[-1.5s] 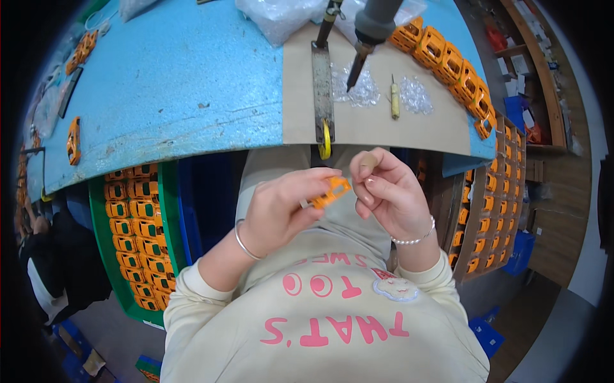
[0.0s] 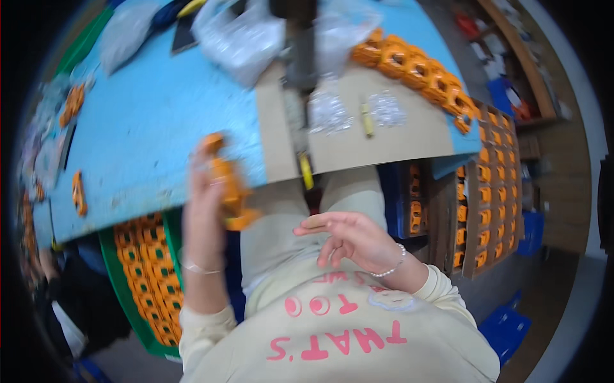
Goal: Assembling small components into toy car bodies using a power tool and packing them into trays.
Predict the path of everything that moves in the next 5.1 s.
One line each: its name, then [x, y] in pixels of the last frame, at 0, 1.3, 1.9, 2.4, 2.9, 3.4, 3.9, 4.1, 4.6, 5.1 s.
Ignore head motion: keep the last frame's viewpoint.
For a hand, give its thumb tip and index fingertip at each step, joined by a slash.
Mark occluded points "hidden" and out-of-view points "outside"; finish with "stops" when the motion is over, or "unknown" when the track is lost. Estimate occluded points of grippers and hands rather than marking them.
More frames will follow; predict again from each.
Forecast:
orange toy car body: [226, 184] [87, 196] stops
orange toy car body: [464, 114] [313, 234] [326, 234] [322, 237] [318, 246] [328, 272] [327, 259] [294, 233] [335, 184] [332, 195]
left hand: [217, 180]/[202, 146] [284, 209]/[305, 204] [317, 198]/[332, 200] [316, 205]/[331, 202] [337, 266]/[331, 232] [352, 281]/[337, 252] [344, 269]/[352, 262] [302, 225]/[299, 200] [252, 141]/[298, 134] [253, 145]/[301, 133]
right hand: [330, 215]/[312, 225] [401, 141]/[402, 138] [378, 172]/[380, 173] [354, 201]/[353, 195] [363, 210]/[360, 205] [348, 263]/[344, 259] [350, 260]/[340, 247] [334, 237]/[329, 230] [370, 183]/[342, 231] [369, 193]/[348, 244]

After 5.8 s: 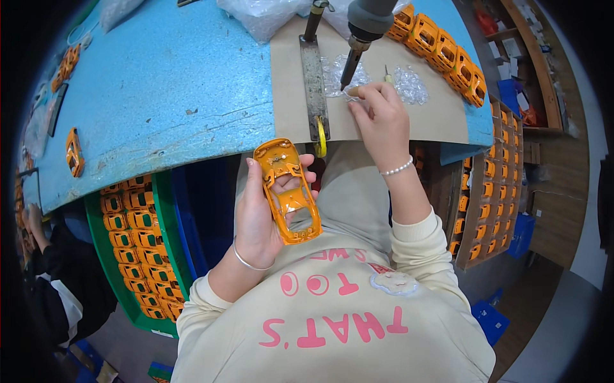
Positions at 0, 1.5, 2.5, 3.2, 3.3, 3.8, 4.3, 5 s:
orange toy car body: [288, 191] [347, 215] [344, 226] [315, 169] [326, 158] [367, 152] [369, 155] [83, 144]
left hand: [247, 159]/[292, 148] [348, 241]/[339, 199] [339, 242]/[343, 215] [284, 124]/[314, 116] [289, 114]/[320, 105] [329, 133]/[344, 81] [338, 135]/[346, 91] [90, 140]/[81, 131]
right hand: [356, 103]/[359, 95] [370, 216]/[368, 205] [359, 230]/[359, 222] [337, 192]/[323, 210] [349, 177]/[329, 199] [431, 174]/[377, 209] [428, 172]/[379, 199] [470, 116]/[478, 110]

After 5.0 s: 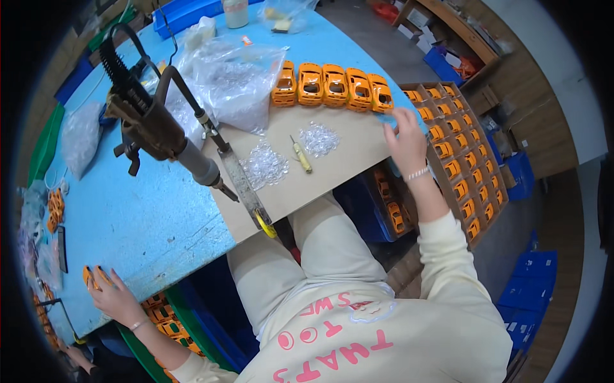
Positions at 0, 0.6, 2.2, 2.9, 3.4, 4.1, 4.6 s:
orange toy car body: [381, 94] [354, 199] [282, 276] [292, 290] [259, 242] [259, 242] [255, 268]
left hand: [106, 274]/[95, 267] [313, 249]/[311, 217] [285, 269]/[284, 253] [321, 295]/[309, 280] [212, 221]/[238, 204] [207, 216]/[243, 196] [223, 256]/[246, 234]
right hand: [385, 125]/[390, 114] [386, 222]/[376, 209] [313, 248]/[309, 242] [319, 284]/[299, 274] [288, 238]/[289, 268] [306, 221]/[300, 271] [291, 226]/[292, 226]

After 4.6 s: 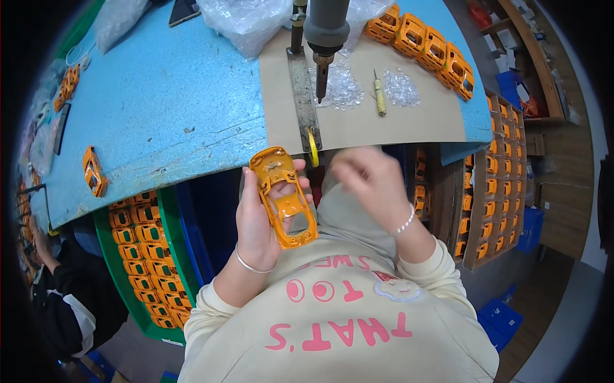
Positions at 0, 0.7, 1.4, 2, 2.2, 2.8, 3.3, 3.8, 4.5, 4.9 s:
orange toy car body: [284, 196] [305, 196] [320, 219] [323, 224] [319, 213] [292, 164] [307, 166] [188, 169] [72, 171] [76, 181]
orange toy car body: [465, 81] [465, 81] [465, 81] [465, 81] [465, 81] [465, 81] [465, 81] [465, 81] [465, 81] [478, 94]
left hand: [248, 168]/[286, 152] [275, 164]/[310, 151] [331, 232]/[329, 187] [335, 245]/[333, 218] [333, 230]/[329, 208] [289, 122]/[318, 99] [312, 140]/[330, 94] [227, 147]/[212, 111] [81, 166]/[74, 165] [272, 193]/[281, 186]
right hand: [342, 164]/[342, 164] [358, 138]/[358, 134] [369, 191]/[364, 183] [352, 228]/[350, 219] [346, 204]/[343, 200] [378, 171]/[343, 204] [417, 178]/[364, 216] [323, 215]/[311, 237] [432, 121]/[432, 117] [473, 104]/[479, 106]

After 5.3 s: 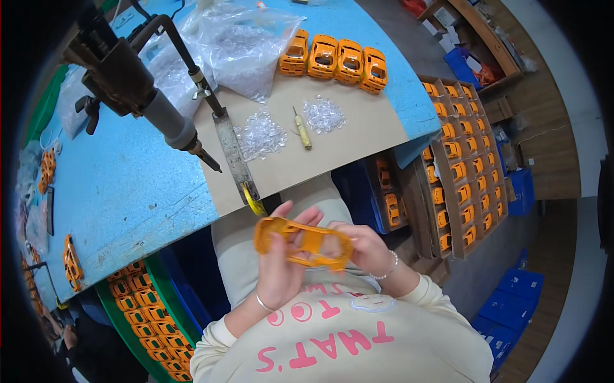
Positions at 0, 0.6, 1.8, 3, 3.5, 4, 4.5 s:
orange toy car body: [302, 243] [269, 257] [274, 287] [253, 214] [255, 221] [241, 244] [253, 241]
left hand: [277, 230]/[289, 205] [241, 232]/[254, 224] [302, 280]/[283, 263] [188, 185]/[232, 166] [195, 195]/[234, 173] [203, 229]/[235, 210] [213, 222]/[248, 203]
right hand: [363, 227]/[342, 223] [352, 126]/[352, 122] [299, 275]/[290, 270] [305, 199]/[291, 254] [300, 207]/[287, 257] [272, 162]/[276, 155] [278, 193]/[276, 189]

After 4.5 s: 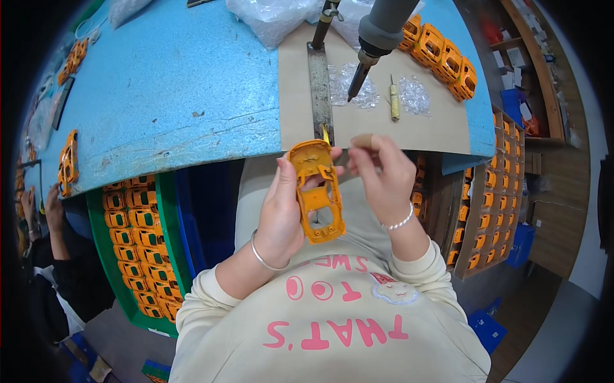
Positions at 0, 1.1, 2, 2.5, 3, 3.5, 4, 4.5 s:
orange toy car body: [317, 191] [342, 223] [347, 240] [314, 199] [364, 156] [372, 165] [344, 172] [77, 144]
left hand: [277, 154]/[319, 148] [341, 248]/[335, 216] [338, 252]/[339, 224] [312, 200]/[315, 173] [325, 121]/[348, 91] [340, 138]/[357, 92] [300, 156]/[309, 106] [77, 146]/[68, 134]
right hand: [355, 150]/[356, 145] [361, 229]/[360, 220] [364, 231]/[365, 227] [350, 194]/[343, 198] [421, 177]/[368, 213] [436, 189]/[376, 225] [369, 185]/[342, 213] [461, 107]/[465, 101]

